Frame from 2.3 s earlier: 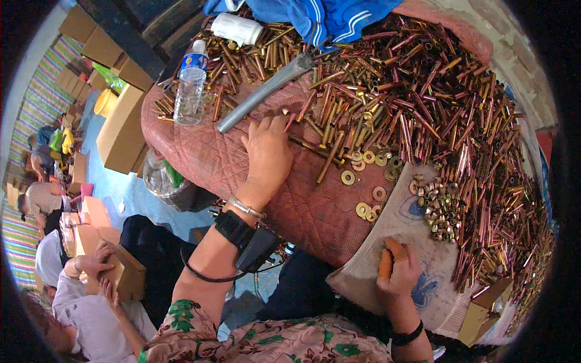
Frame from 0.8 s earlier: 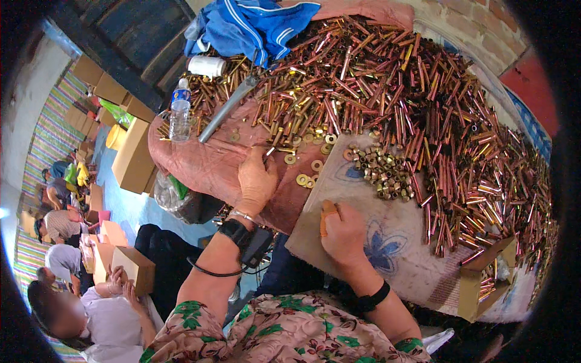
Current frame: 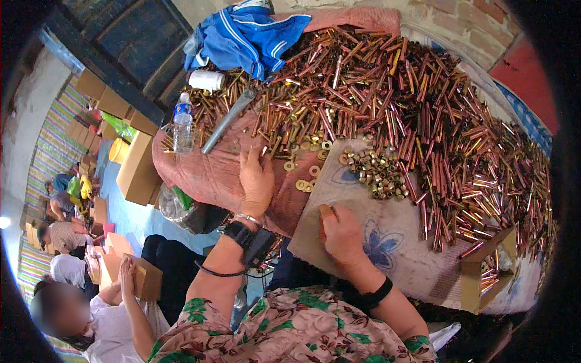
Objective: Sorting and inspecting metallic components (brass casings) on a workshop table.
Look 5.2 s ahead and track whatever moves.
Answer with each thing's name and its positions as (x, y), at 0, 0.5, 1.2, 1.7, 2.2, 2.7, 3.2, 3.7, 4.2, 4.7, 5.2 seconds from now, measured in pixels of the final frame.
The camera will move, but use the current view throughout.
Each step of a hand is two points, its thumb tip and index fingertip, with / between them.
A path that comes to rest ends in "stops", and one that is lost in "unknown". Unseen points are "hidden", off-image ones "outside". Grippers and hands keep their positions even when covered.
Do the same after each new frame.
copper-colored metal sleeve: hidden hidden hidden (272, 159) (275, 161) (276, 197) (300, 222) (299, 227) (293, 218) (301, 222) (282, 211)
left hand: (267, 156)/(262, 148) (289, 142)/(279, 138) (281, 150)/(276, 146) (285, 190)/(291, 187) (279, 171)/(267, 165) (285, 204)/(286, 209) (301, 216)/(317, 216) (299, 218)/(312, 216) (297, 219)/(306, 214) (300, 222)/(301, 217) (288, 206)/(277, 193)
right hand: (326, 221)/(325, 211) (329, 223)/(327, 209) (330, 219)/(331, 209) (333, 222)/(333, 206) (333, 219)/(332, 207) (331, 217)/(326, 196) (355, 231)/(355, 217) (354, 228)/(355, 214) (352, 226)/(353, 215) stops

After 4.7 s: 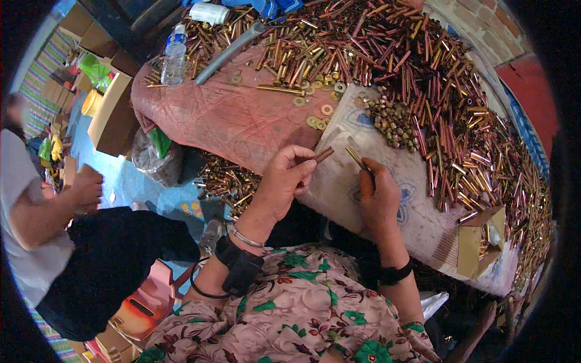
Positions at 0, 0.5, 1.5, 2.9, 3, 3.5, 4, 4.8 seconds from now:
gold threaded bolt with washer: (359, 160) (357, 163) (356, 168) (357, 166) (367, 166) (347, 189) (348, 183) (354, 170)
copper-colored metal sleeve: (317, 159) (297, 143) (293, 106) (346, 183) (336, 155) (323, 156) (342, 172) (355, 177)
left hand: (313, 162)/(312, 157) (300, 141)/(290, 125) (300, 110)/(295, 106) (352, 181)/(353, 170) (347, 168)/(347, 161) (320, 142)/(333, 142) (345, 163)/(351, 166) (357, 176)/(363, 180)
right hand: (363, 174)/(367, 161) (361, 176)/(365, 164) (363, 181)/(365, 166) (364, 180)/(367, 165) (370, 181)/(372, 167) (359, 205)/(361, 191) (349, 197)/(362, 172) (396, 149)/(400, 141)

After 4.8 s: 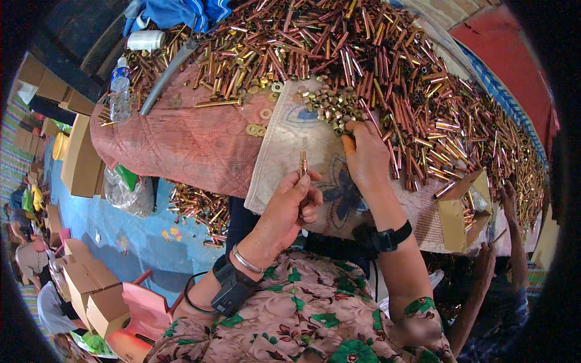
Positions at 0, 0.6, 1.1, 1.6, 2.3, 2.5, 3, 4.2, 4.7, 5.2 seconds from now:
gold threaded bolt with washer: (303, 170) (307, 174) (314, 179) (319, 187) (319, 196) (317, 196) (320, 193) (317, 191) (306, 187) (238, 153)
copper-colored metal sleeve: (303, 178) (305, 180) (310, 186) (314, 193) (314, 201) (313, 200) (314, 197) (313, 195) (301, 191) (238, 158)
gold hex nut: hidden hidden (337, 170) (337, 175) (331, 189) (328, 189) (333, 185) (326, 185) (316, 180) (240, 135)
left hand: (307, 175)/(316, 178) (311, 181)/(317, 184) (315, 188)/(322, 190) (317, 201)/(320, 203) (315, 210)/(314, 210) (315, 207)/(312, 205) (314, 205)/(312, 203) (313, 204)/(312, 201) (304, 197)/(303, 193) (241, 161)/(253, 161)
right hand: (349, 138)/(352, 128) (357, 151)/(360, 141) (343, 172)/(337, 159) (345, 176)/(340, 164) (334, 186)/(336, 181) (331, 181)/(333, 179) (336, 180)/(335, 179) (330, 180)/(333, 181) (319, 169)/(323, 168) (311, 144)/(312, 134)

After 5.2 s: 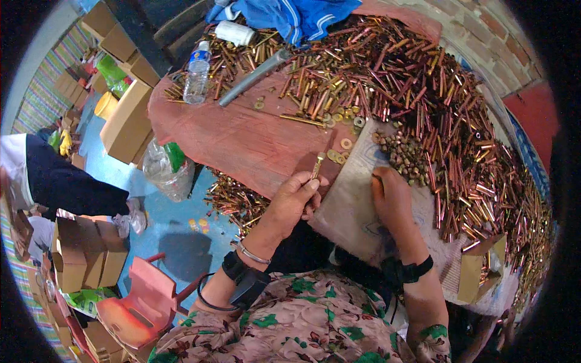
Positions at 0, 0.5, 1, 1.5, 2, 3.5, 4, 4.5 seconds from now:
gold threaded bolt with washer: (315, 172) (284, 156) (287, 154) (311, 163) (334, 171) hidden (362, 251) (350, 257)
copper-colored metal sleeve: (313, 177) (284, 161) (288, 158) (310, 167) (331, 176) hidden (355, 251) (345, 258)
gold hex nut: (320, 157) (283, 134) (286, 140) (332, 157) (342, 159) hidden (373, 243) (357, 257)
left hand: (316, 181)/(325, 184) (285, 157)/(295, 159) (292, 158)/(300, 155) (327, 164)/(324, 178) (333, 171)/(330, 184) (355, 161)/(353, 171) (356, 250)/(353, 259) (345, 263)/(339, 268)
right hand: (376, 181)/(378, 172) (381, 179)/(382, 174) (380, 188)/(379, 182) (361, 178)/(363, 171) (361, 177)/(363, 172) (352, 230)/(359, 220) (382, 249)/(385, 232) (361, 253)/(364, 247)

